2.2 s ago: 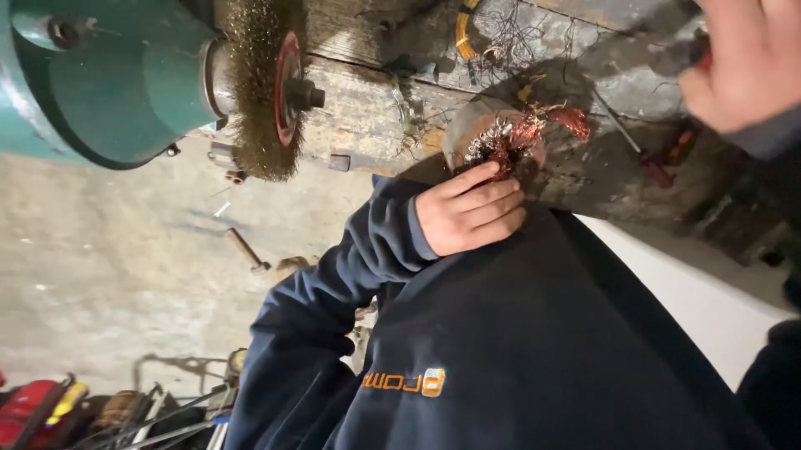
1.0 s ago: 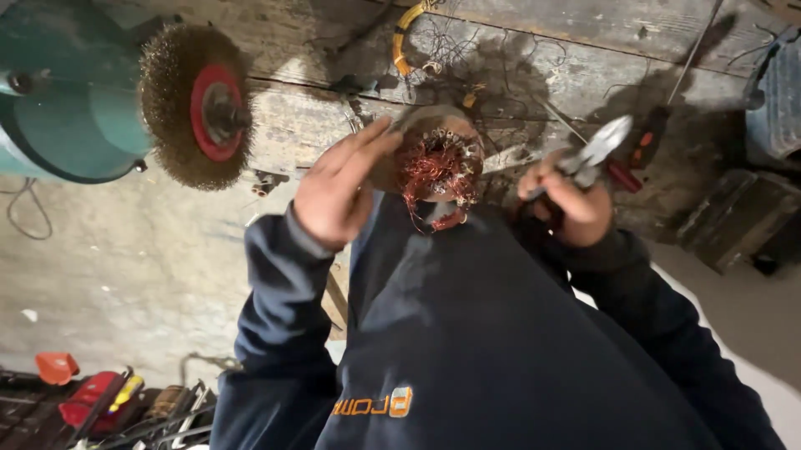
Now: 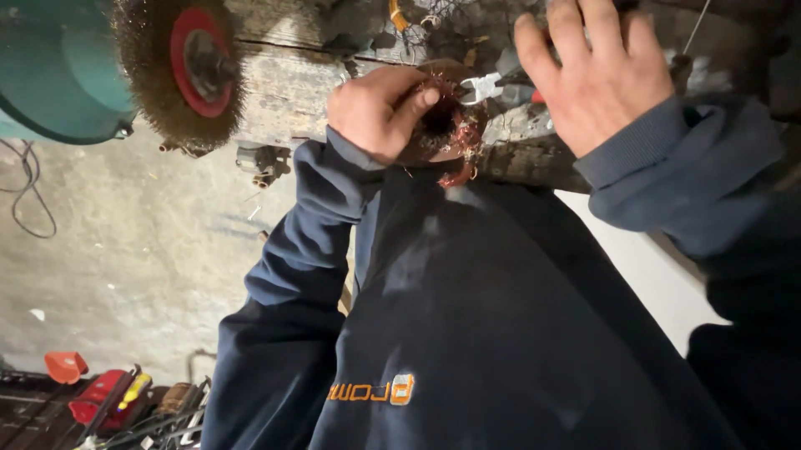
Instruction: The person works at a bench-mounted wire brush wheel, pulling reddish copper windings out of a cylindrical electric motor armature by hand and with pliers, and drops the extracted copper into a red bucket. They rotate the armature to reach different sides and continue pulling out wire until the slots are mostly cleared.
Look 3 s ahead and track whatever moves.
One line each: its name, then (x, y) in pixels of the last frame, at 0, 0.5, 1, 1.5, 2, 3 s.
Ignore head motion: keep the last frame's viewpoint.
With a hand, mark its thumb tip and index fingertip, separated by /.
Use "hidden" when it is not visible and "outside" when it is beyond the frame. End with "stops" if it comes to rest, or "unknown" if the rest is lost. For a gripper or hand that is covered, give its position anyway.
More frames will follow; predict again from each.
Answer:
rusty cylindrical motor core: (443, 112) (437, 105) (427, 105) (438, 121) (440, 133) (443, 137)
tangled bundle of copper wire: (433, 95) (437, 95) (427, 115) (433, 112) (447, 114) (443, 127)
left hand: (438, 93)/(424, 79) (432, 107)/(432, 83) (437, 132)/(430, 106) (434, 126)/(431, 97) (460, 112)/(441, 100) (464, 113)/(447, 105)
right hand: (553, 61)/(543, 20) (540, 56)/(540, 33) (557, 51)/(546, 31) (564, 94)/(556, 80) (555, 66)/(557, 28) (542, 81)/(545, 63)

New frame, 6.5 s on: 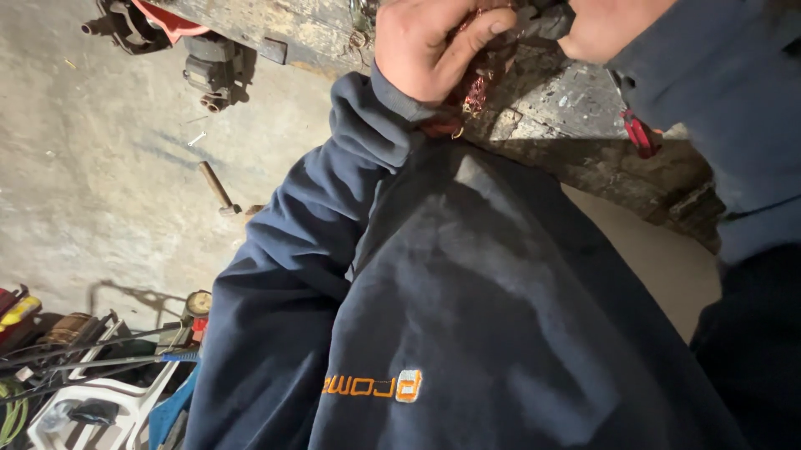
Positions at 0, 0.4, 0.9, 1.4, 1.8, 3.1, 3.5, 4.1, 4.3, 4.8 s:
rusty cylindrical motor core: (473, 56) (479, 60) (522, 73) (535, 49) (561, 64) (560, 45) (554, 55) (514, 65) (520, 62) (575, 85)
pliers with red and black handles: (551, 20) (562, 72) (615, 53) (633, 47) (654, 65) (604, 118) (615, 110) (591, 104) (584, 102) (539, 157)
tangled bundle of copper wire: (478, 27) (489, 61) (543, 48) (550, 79) (535, 115) (569, 50) (566, 75) (526, 48) (539, 34) (581, 91)
left hand: (507, 19)/(502, 4) (512, 39)/(505, 27) (510, 66)/(547, 8) (524, 72)/(546, 56) (536, 177)/(558, 160) (569, 53)/(560, 31) (573, 76)/(561, 50) (518, 60)/(533, 51) (537, 58)/(546, 42) (580, 96)/(592, 69)
right hand: (552, 32)/(555, 4) (562, 94)/(578, 48) (612, 65)/(639, 28) (641, 59)/outside (632, 75)/(664, 37) (626, 142)/(646, 86) (653, 98)/(665, 42) unknown

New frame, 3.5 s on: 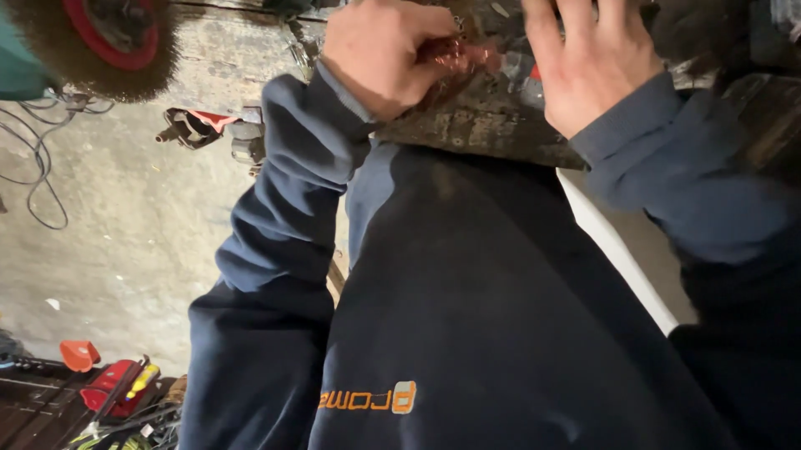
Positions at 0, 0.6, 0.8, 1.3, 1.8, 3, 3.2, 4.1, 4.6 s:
rusty cylindrical motor core: (438, 44) (424, 62) (421, 58) (469, 62) (459, 55) (479, 42) (472, 28) (528, 1) outside
pliers with red and black handles: (526, 70) (512, 71) (508, 71) (503, 135) (504, 148) (570, 104) (572, 100) (544, 98) (556, 102)
tangled bundle of copper wire: (458, 56) (428, 44) (428, 29) (477, 66) (488, 92) (504, 79) (496, 65) (563, 35) (665, 8)
left hand: (464, 56)/(444, 36) (426, 56)/(436, 44) (434, 50)/(440, 33) (479, 70)/(477, 43) (491, 94)/(491, 66) (483, 118)/(509, 68) (467, 105)/(482, 56) outside outside

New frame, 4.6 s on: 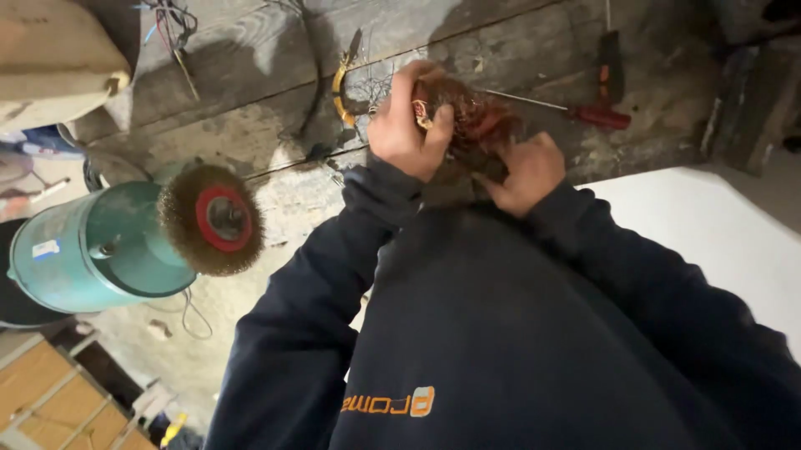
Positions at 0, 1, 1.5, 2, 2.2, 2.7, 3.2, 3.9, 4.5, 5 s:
rusty cylindrical motor core: (446, 110) (429, 86) (434, 82) (441, 91) (443, 99) (443, 84) (441, 86) (445, 88) (452, 88) (445, 98)
pliers with red and black handles: (491, 162) (481, 140) (481, 138) (485, 145) (490, 159) (492, 142) (492, 139) (489, 141) (493, 138) (529, 122)
tangled bundle of copper wire: (488, 122) (470, 83) (483, 85) (485, 101) (488, 113) (493, 91) (489, 89) (491, 88) (502, 92) (477, 80)
left hand: (449, 100)/(426, 57) (426, 70)/(406, 37) (430, 68)/(409, 34) (435, 81)/(421, 48) (441, 92)/(430, 58) (442, 71)/(423, 41) (438, 69)/(419, 39) (442, 69)/(426, 42) (448, 70)/(431, 39) (429, 70)/(414, 46)
right hand: (480, 177)/(486, 150) (494, 150)/(509, 98) (482, 155)/(500, 119) (476, 160)/(487, 123) (483, 170)/(491, 137) (495, 159)/(497, 124) (489, 153)/(497, 121) (478, 155)/(501, 133) (485, 154)/(505, 123) (515, 131)/(529, 110)

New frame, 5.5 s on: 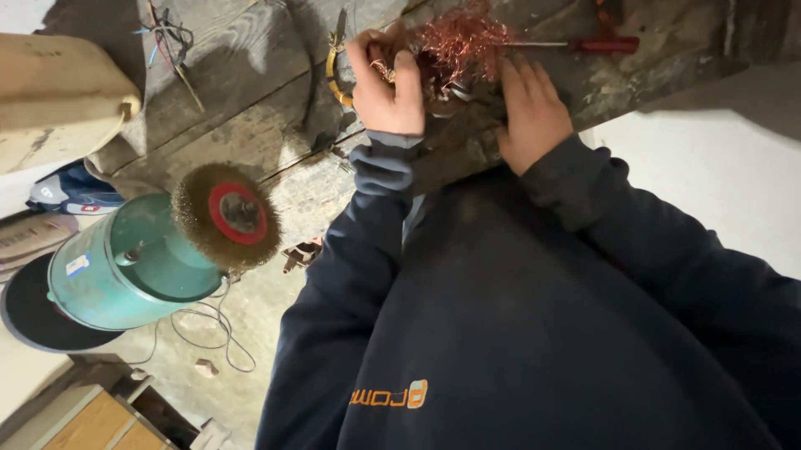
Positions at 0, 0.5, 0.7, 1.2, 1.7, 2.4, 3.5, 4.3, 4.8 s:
rusty cylindrical motor core: (428, 67) (416, 63) (415, 56) (420, 61) (421, 73) (437, 52) (365, 103) stops
pliers with red and black handles: (493, 103) (497, 101) (495, 96) (498, 103) (488, 119) (510, 132) (497, 103) (497, 103) (453, 105)
tangled bundle of copper wire: (466, 41) (468, 35) (477, 29) (471, 22) (466, 46) (492, 79) (416, 113) (204, 245) (455, 149)
left hand: (401, 53)/(380, 35) (403, 56)/(378, 29) (409, 53)/(385, 23) (428, 81)/(401, 72) (442, 117)/(417, 113) (425, 69)/(405, 58) (444, 148)/(387, 70) (227, 230)/(188, 224) (470, 162)/(479, 132)
right hand: (506, 127)/(508, 61) (512, 121)/(517, 55) (508, 122)/(516, 51) (500, 127)/(511, 71) (495, 130)/(506, 101) (511, 142)/(517, 97) (509, 120)/(489, 61) (513, 117)/(485, 80) (442, 204)/(450, 149)

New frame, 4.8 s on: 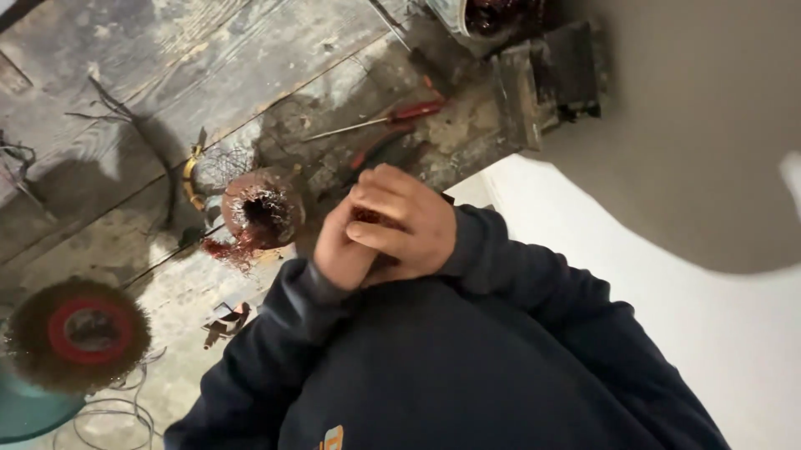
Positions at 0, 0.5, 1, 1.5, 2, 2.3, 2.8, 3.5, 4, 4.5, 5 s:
rusty cylindrical motor core: (263, 207) (263, 207) (263, 207) (263, 207) (263, 207) (263, 207) (263, 207) (263, 207) (223, 292) (270, 251) hidden
pliers with red and black handles: (365, 160) (365, 160) (365, 160) (365, 160) (365, 160) (365, 160) (365, 160) (386, 203) (424, 261) (388, 218) (362, 202)
tangled bundle of copper wire: (369, 222) (310, 315) (263, 388) (244, 343) (225, 314) hidden hidden hidden hidden hidden hidden
left hand: (388, 228)/(392, 202) (368, 273)/(354, 231) (250, 369)/(248, 345) (246, 337)/(238, 336) (246, 337)/(231, 332) (316, 301)/(311, 295) (286, 362)/(273, 356) (289, 310)/(267, 296) (287, 277)/(278, 292) (304, 213)/(288, 223) (322, 202)/(308, 208)
right hand: (365, 273)/(356, 230) (347, 280)/(337, 281) (249, 412)/(211, 419) (333, 374)/(314, 363) (363, 330)/(354, 312) (357, 327)/(345, 314) (360, 244)/(355, 239) (393, 222)/(369, 190) (417, 278)/(405, 252) (407, 230)/(377, 192) (373, 199)/(357, 179)

